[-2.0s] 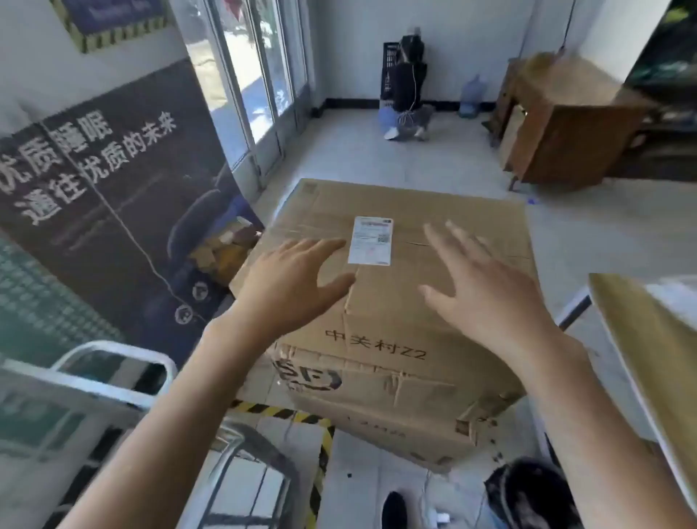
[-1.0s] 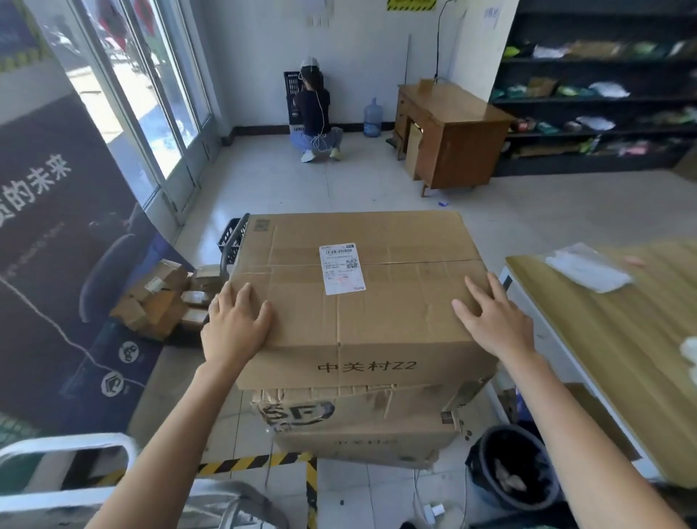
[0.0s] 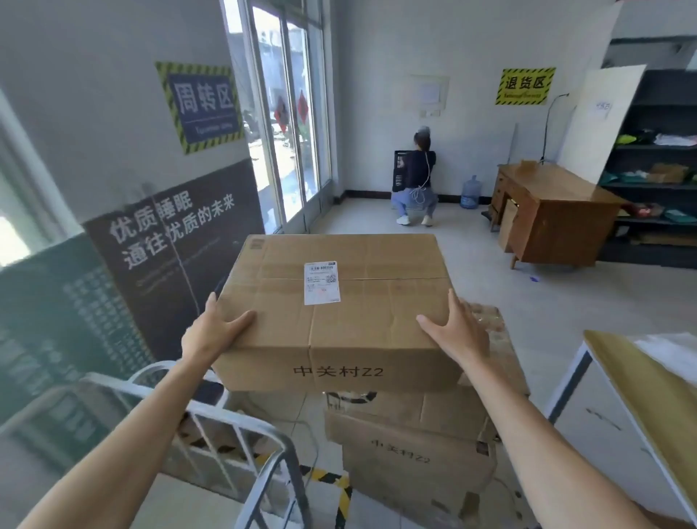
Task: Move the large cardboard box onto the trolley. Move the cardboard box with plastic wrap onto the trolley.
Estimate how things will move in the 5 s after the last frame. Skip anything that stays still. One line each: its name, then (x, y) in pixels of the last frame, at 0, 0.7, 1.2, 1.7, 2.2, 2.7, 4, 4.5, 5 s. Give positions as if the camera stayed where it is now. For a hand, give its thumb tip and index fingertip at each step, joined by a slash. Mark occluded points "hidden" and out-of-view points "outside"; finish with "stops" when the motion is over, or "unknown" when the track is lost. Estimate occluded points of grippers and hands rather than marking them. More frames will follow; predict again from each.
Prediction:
large brown cardboard box: (338, 305) outside outside outside outside outside outside stops
right hand: (418, 315)/(451, 290) outside outside (153, 502)/(173, 468) (145, 508)/(156, 478) outside outside/(94, 501) (242, 441)/(249, 403) (403, 386)/(417, 355)

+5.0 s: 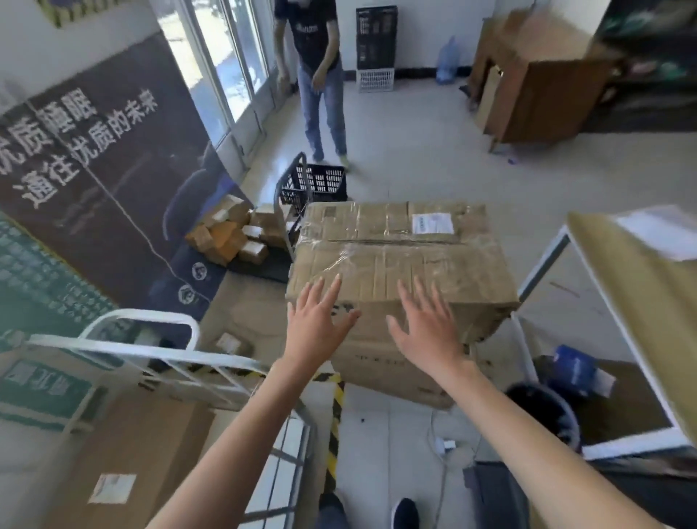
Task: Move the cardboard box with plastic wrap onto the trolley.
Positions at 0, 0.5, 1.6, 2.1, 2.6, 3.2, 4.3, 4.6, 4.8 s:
plastic-wrapped SF cardboard box: (397, 267) (388, 277) (292, 245) (36, 423) outside (185, 506) (220, 483) (217, 486) (206, 489)
left hand: (358, 309)/(335, 273) (331, 272)/(302, 248) (216, 284)/(200, 296) outside outside outside outside outside outside
right hand: (389, 313)/(402, 276) (446, 277)/(478, 253) (386, 242)/(408, 239) (152, 330)/(189, 302) (122, 455)/(158, 412) (204, 441)/(224, 412) (235, 465)/(214, 438) (232, 460)/(214, 437) (213, 464)/(197, 443)

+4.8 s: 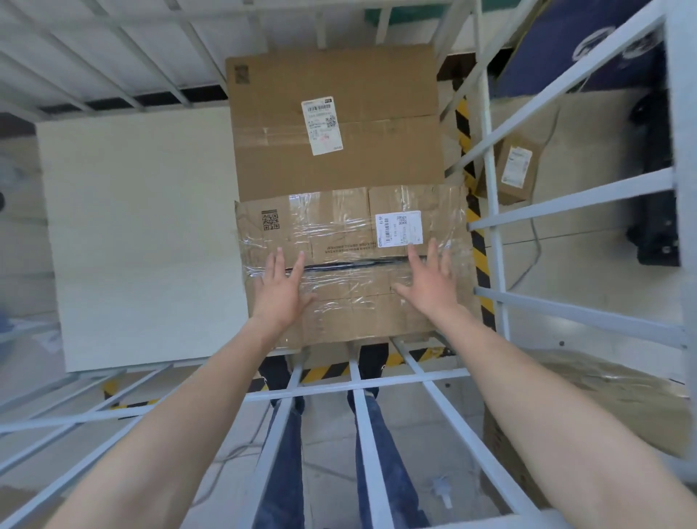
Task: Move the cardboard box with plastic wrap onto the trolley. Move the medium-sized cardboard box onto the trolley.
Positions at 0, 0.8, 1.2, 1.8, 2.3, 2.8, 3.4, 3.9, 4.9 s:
plastic-wrapped SF cardboard box: (354, 265) (373, 258) stops
medium brown cardboard box: (599, 425) (599, 425) (599, 425) (599, 425) outside outside hidden hidden outside
left hand: (315, 291)/(298, 249) outside/(623, 456) outside outside outside outside unknown
right hand: (393, 284)/(412, 242) outside outside outside outside outside unknown

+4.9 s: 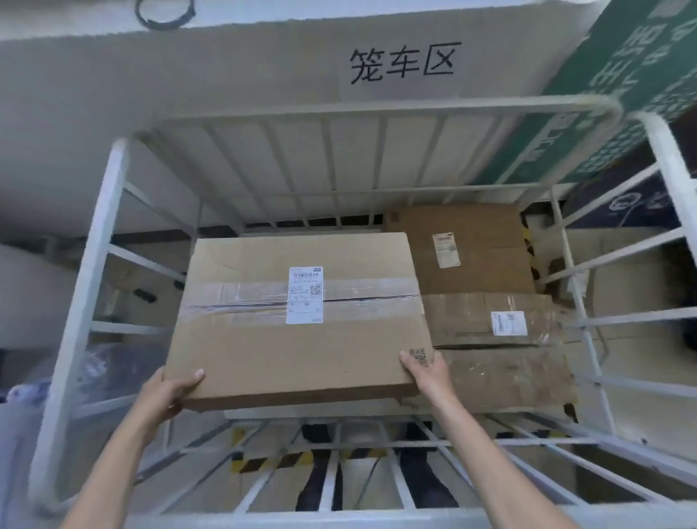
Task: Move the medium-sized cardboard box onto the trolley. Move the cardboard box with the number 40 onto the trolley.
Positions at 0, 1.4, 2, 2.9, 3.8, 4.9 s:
medium brown cardboard box: (302, 314) (313, 269) (317, 263) (313, 258) stops
left hand: (202, 375)/(191, 368) (262, 307)/(247, 304) (311, 314)/(306, 296) (338, 300)/(336, 282) (691, 503)/outside outside
right hand: (398, 356)/(416, 355) (374, 296)/(388, 289) (351, 314)/(357, 291) (370, 304)/(372, 280) (695, 519)/outside outside

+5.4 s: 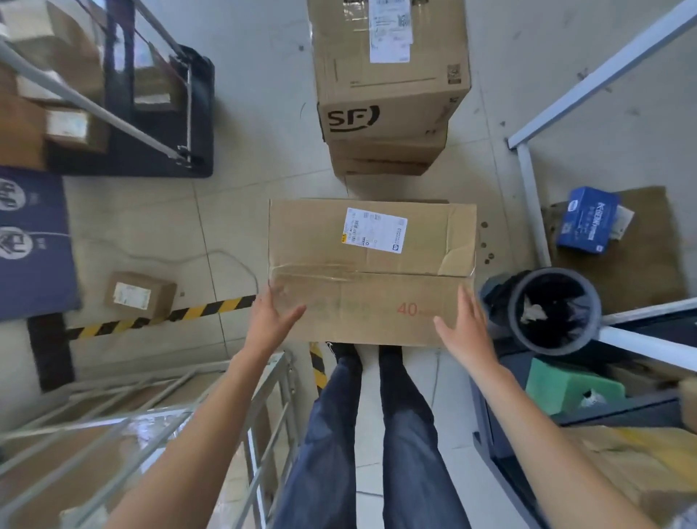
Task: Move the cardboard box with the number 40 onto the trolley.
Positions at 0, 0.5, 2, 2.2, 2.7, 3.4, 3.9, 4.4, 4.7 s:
cardboard box with red number 40: (372, 273) (372, 266) outside outside outside (23, 526) (19, 517) (25, 527) (25, 527)
left hand: (306, 306)/(274, 281) (300, 299)/(282, 289) outside outside outside outside outside outside outside
right hand: (435, 316)/(464, 285) (446, 305)/(462, 298) outside outside outside outside (29, 518)/outside outside outside

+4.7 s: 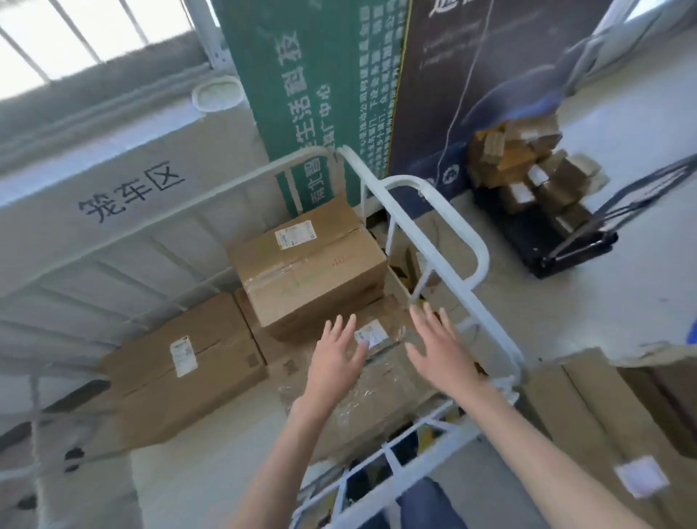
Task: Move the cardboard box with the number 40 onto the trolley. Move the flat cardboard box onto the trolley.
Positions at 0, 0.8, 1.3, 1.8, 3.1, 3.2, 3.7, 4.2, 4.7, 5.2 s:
flat brown cardboard box: (610, 436) (610, 436) (610, 436) (617, 445) outside outside (596, 396) outside (111, 522) (185, 479)
left hand: (365, 338)/(350, 313) outside (601, 438)/(580, 408) (554, 402)/(536, 378) outside outside/(690, 310) outside outside outside outside
right hand: (406, 339)/(413, 302) outside outside outside outside outside outside outside/(381, 469) (243, 490)/(270, 458) (271, 464)/(288, 446)

